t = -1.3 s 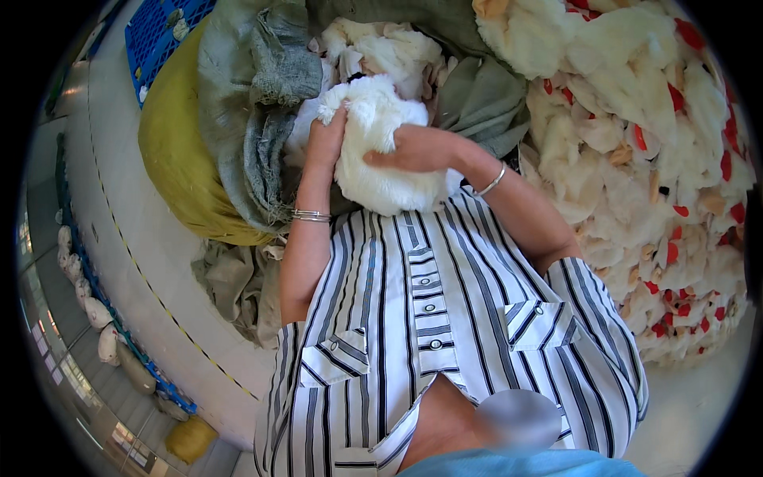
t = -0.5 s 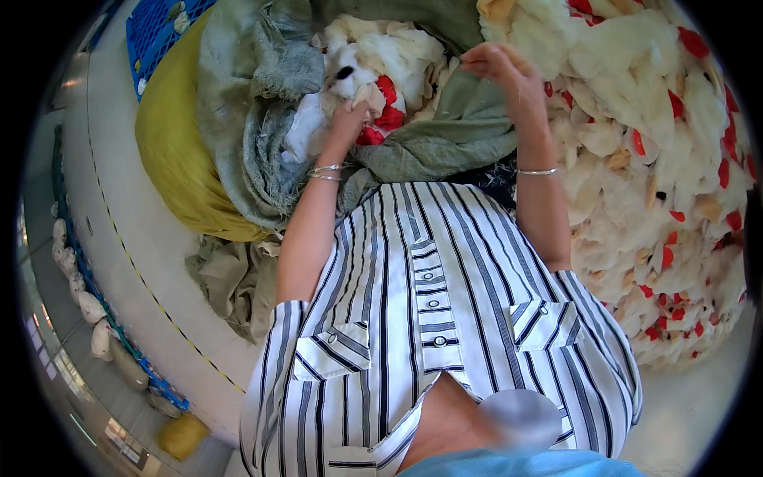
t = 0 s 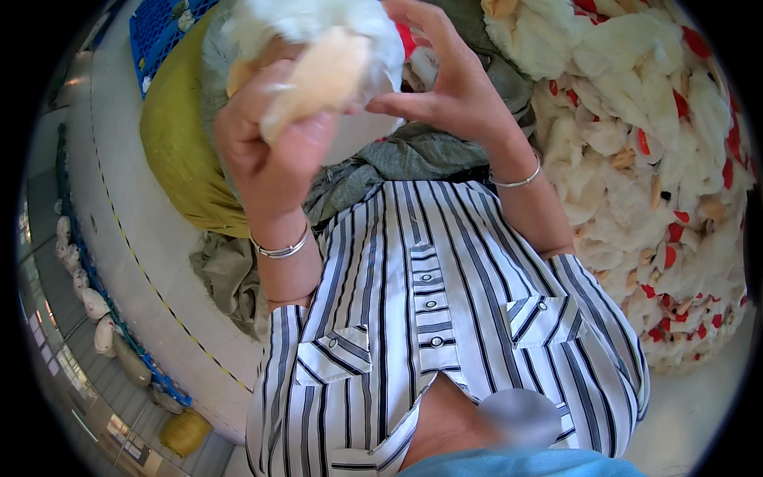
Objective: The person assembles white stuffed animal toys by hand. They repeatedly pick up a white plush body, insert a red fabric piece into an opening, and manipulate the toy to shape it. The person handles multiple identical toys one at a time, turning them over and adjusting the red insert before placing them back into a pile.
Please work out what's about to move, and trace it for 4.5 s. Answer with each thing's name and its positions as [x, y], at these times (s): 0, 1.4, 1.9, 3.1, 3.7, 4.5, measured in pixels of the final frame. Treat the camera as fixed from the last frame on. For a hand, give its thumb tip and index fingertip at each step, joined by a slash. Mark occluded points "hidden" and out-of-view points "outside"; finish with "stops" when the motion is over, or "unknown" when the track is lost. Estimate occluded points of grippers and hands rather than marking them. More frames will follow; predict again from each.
white plush lamb skin: [328, 60] [416, 73] [405, 80] [364, 121] [364, 115] [409, 109]
left hand: [320, 111]/[332, 82] [340, 78]/[348, 70] [295, 97]/[328, 90] [328, 101]/[348, 84] [378, 124]/[373, 108] [385, 166]/[382, 140]
right hand: [379, 87]/[388, 13] [448, 62]/[460, 27] [450, 60]/[438, 54] [372, 156]/[357, 119] [364, 154]/[355, 139] [493, 45]/[467, 59]

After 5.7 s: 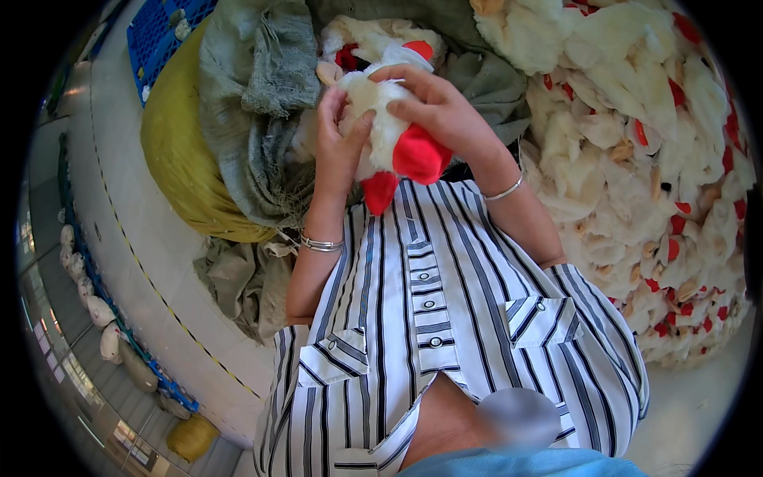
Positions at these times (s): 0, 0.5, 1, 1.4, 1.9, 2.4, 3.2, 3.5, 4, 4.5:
white plush lamb skin: [381, 125] [391, 112] [345, 108] [351, 113] [372, 101] [349, 111] [346, 155] [494, 160] [716, 222] hidden
white plush lamb skin: hidden hidden hidden hidden hidden hidden [385, 49] [385, 49] [393, 49] [363, 111]
left hand: [378, 117]/[343, 89] [345, 152]/[346, 139] [187, 187]/[182, 152] [173, 194]/[174, 168] [223, 145]/[217, 129] [199, 148]/[200, 149] [156, 143]/[175, 157] [181, 128]/[190, 139] [223, 116]/[233, 125] [348, 109]/[364, 100]
right hand: [391, 104]/[376, 84] [501, 37]/[481, 26] [546, 37]/[519, 17] [544, 40]/[523, 19] [564, 39]/[550, 30] [474, 74]/[458, 66] [398, 135]/[398, 155] [628, 19]/[596, 6] [404, 72]/[410, 64] [364, 179]/[368, 184]

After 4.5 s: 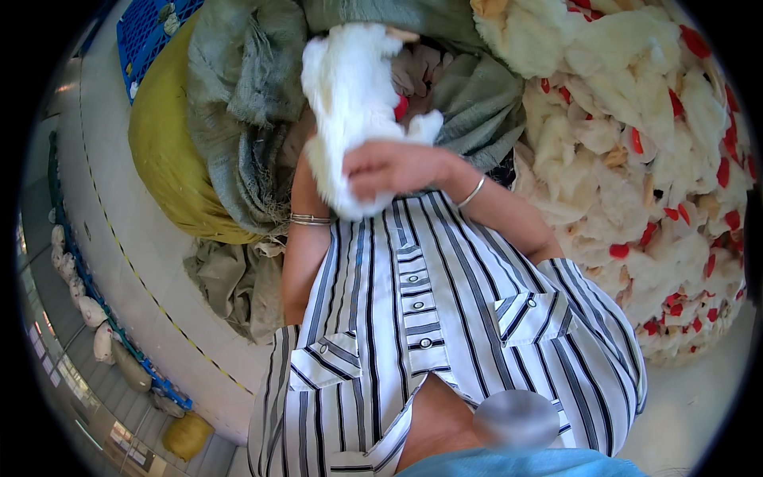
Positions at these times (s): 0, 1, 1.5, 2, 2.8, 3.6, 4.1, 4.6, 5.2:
white plush lamb skin: [355, 113] [523, 103] [423, 113] [421, 122] [347, 134] [358, 108] [385, 129] [343, 106] [351, 101]
left hand: [340, 113]/[357, 102] [420, 174]/[423, 138] [394, 120]/[371, 66] [335, 194]/[353, 121] [277, 99]/[292, 82] [187, 125]/[196, 111] [353, 130]/[351, 113] [304, 96]/[310, 81] [321, 96]/[328, 84]
right hand: [356, 186]/[360, 191] [574, 68]/[548, 39] [457, 81]/[430, 69] [441, 86]/[425, 51] [422, 85]/[397, 81] [521, 26]/[509, 15] [418, 7]/[405, 9] [372, 107]/[362, 99] [348, 138]/[343, 107]

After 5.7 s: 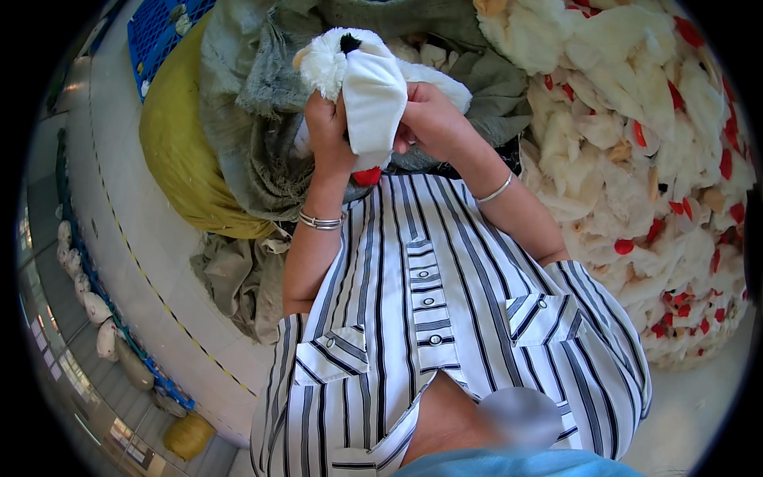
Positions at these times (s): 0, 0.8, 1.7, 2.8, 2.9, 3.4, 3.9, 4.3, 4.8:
white plush lamb skin: [370, 95] [352, 101] [414, 86] [400, 108] [399, 108] [398, 78] [395, 80] [428, 84] [538, 19]
left hand: [352, 83]/[362, 79] [262, 45]/[289, 29] [394, 116]/[379, 73] [361, 71]/[358, 65] [355, 69]/[353, 63] [197, 100]/[202, 88] [130, 57]/[148, 54] [162, 76]/[175, 80] [369, 91]/[358, 88]
right hand: [374, 105]/[373, 125] [380, 94]/[377, 93] [447, 55]/[425, 52] [426, 69]/[442, 61] [430, 68]/[452, 65] [600, 40]/[590, 26] [439, 39]/[442, 28] [513, 47]/[492, 43] [473, 28]/[466, 26]

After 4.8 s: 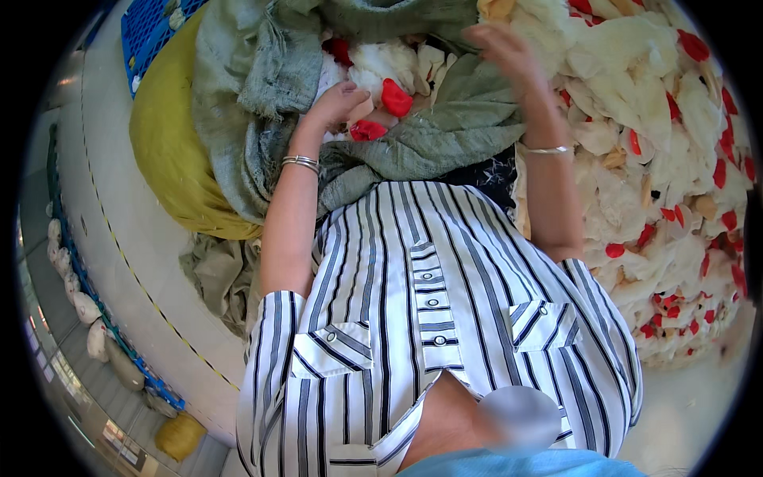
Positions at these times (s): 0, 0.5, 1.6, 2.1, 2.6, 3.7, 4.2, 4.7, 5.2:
white plush lamb skin: hidden [297, 96] [297, 96] [346, 111] [356, 107] [292, 174] [195, 148] [189, 108] hidden
bunch of white plush skins: [387, 81] [387, 81] [387, 99] [400, 110] [383, 61] [433, 86] [419, 85] [560, 144] [560, 144]
gray-green woven sack: [262, 101] [304, 26] [308, 1] stops
left hand: [368, 93]/[356, 88] [241, 51]/[230, 51] [289, 95]/[289, 106] [346, 103]/[352, 114] [377, 117]/[379, 109] [298, 128]/[300, 114] [49, 252]/[75, 229] unknown
right hand: [480, 35]/[471, 33] [415, 71]/[434, 63] [400, 52]/[405, 49] [403, 72]/[410, 66] [385, 100]/[372, 81] [516, 147]/[513, 119] [541, 100]/[539, 87] [410, 58]/[391, 49] [468, 3]/outside

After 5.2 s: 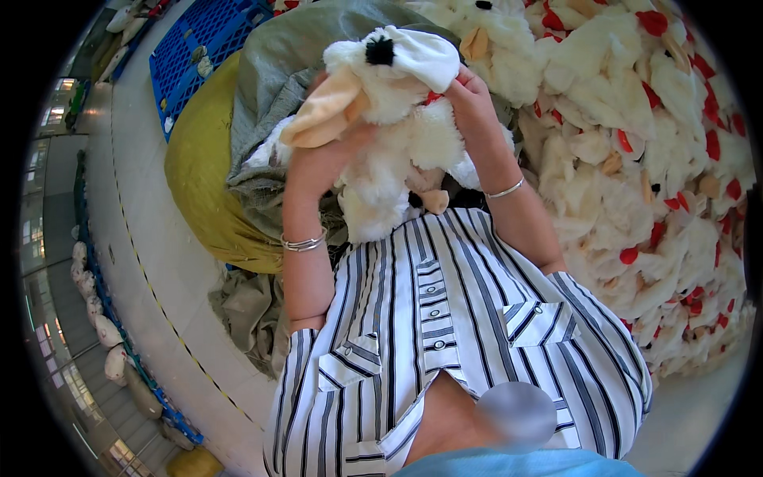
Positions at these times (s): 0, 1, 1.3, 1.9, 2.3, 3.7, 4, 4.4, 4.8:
white plush lamb skin: [393, 119] [338, 132] [356, 137] [310, 111] [384, 148] [364, 135] [368, 136] [382, 141] [403, 124]
left hand: [374, 126]/[339, 78] [236, 125]/[268, 86] [236, 109]/[275, 83] [81, 165]/[89, 129] [232, 178]/[233, 179] [325, 76]/[340, 66] [330, 78]/[333, 59] [350, 72]/[377, 64] outside/[325, 2]
right hand: [431, 76]/[422, 62] [409, 126]/[389, 71] [424, 65]/[417, 56] outside [465, 59]/[454, 65] [393, 151]/[387, 124] [389, 155]/[388, 132] [385, 164]/[385, 178] [515, 39]/[476, 54]

